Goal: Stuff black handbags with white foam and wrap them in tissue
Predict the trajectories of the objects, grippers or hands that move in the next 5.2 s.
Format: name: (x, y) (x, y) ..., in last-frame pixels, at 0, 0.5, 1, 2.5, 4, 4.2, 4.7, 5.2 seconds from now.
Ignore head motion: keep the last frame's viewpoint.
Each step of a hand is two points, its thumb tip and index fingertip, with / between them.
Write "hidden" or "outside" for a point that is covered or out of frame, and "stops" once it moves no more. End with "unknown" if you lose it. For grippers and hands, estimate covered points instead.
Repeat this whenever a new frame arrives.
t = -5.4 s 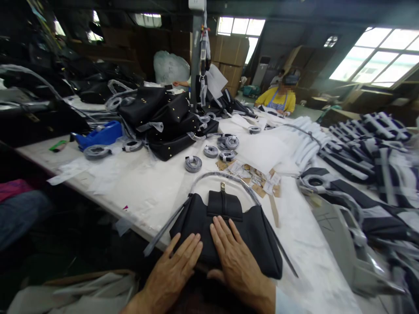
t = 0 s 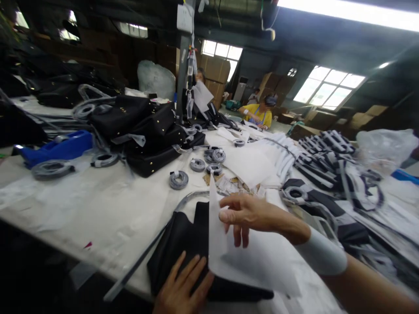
black handbag: (200, 257) (201, 261) (203, 265) (208, 256) stops
white tissue sheet: (245, 249) outside (215, 258) (208, 258) (210, 254) (211, 257) (208, 259) (210, 262)
right hand: (216, 214)/(215, 219) outside (257, 274)/(224, 246) (206, 305)/(191, 280) (215, 273)/(210, 275) (215, 277)/(213, 281) (212, 276)/(201, 267) (227, 264)/(212, 257)

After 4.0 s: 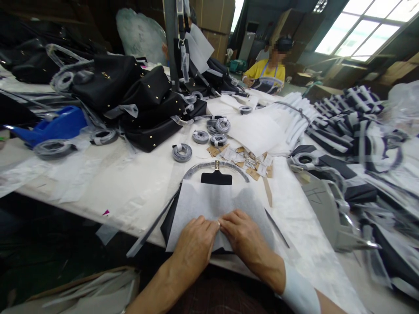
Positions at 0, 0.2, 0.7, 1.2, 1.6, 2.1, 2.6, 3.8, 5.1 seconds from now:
black handbag: (215, 214) (215, 214) (215, 214) (215, 214) (217, 217) (216, 216) (217, 218) (212, 227) (218, 216)
white tissue sheet: (216, 214) (217, 216) (214, 218) (216, 221) (214, 222) (217, 221) (216, 222) (217, 234) (217, 234)
left hand: (210, 235)/(219, 233) (209, 230)/(218, 231) (204, 227)/(212, 227) (225, 230)/(225, 210) (212, 217)/(220, 207) (214, 208)/(213, 197) (217, 204)/(210, 199) (190, 199)/(198, 191) (213, 240)/(227, 231)
right hand: (221, 227)/(217, 229) (221, 230)/(220, 233) (219, 230)/(209, 224) (232, 221)/(219, 216) (216, 200)/(215, 202) (215, 196)/(217, 200) (216, 193)/(221, 201) (226, 220)/(218, 221) (221, 215)/(218, 215)

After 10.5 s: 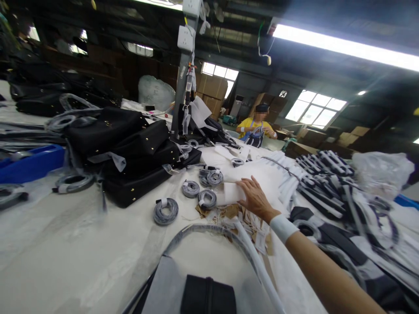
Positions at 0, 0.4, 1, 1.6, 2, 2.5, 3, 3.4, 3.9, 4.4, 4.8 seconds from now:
black handbag: (208, 298) outside outside outside outside outside outside outside outside outside outside
white tissue sheet: (203, 283) (203, 283) (203, 283) (203, 283) (203, 283) (203, 283) (203, 283) (203, 283) (207, 309) (207, 313) outside
flat white foam pad: (229, 193) (236, 176) outside outside outside outside outside outside outside outside outside
white foam roll: (255, 260) (255, 260) (255, 260) (255, 260) (255, 260) (255, 260) (255, 260) (263, 272) hidden hidden hidden
right hand: (240, 201)/(232, 187) (234, 214)/(234, 180) outside outside outside outside outside (274, 292)/(271, 274) unknown

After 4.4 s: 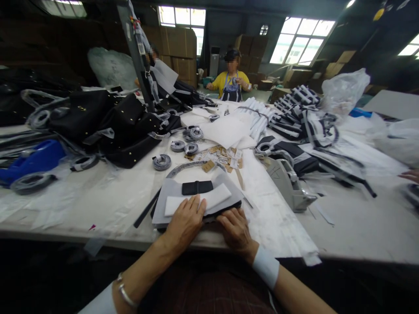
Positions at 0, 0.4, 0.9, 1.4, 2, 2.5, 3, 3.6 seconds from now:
black handbag: (198, 202) (197, 202) (196, 200) (196, 203) (196, 203) (196, 201) (191, 197) (189, 195)
white tissue sheet: (198, 198) (197, 199) (197, 201) (197, 201) (197, 200) (196, 198) (193, 186) (183, 191)
flat white foam pad: (198, 201) (198, 203) (198, 203) (198, 207) (198, 204) (198, 201) (193, 190) (186, 194)
left hand: (198, 218)/(204, 202) (200, 217)/(204, 202) (200, 217)/(205, 204) (197, 220)/(206, 206) (197, 216)/(205, 203) (197, 212)/(205, 199) (193, 204)/(202, 191) (187, 203)/(195, 193)
right hand: (221, 220)/(217, 222) (238, 218)/(237, 216) (235, 218)/(233, 218) (217, 216)/(207, 207) (215, 216)/(205, 205) (212, 208)/(205, 202) (212, 200)/(203, 192) (200, 203)/(196, 197)

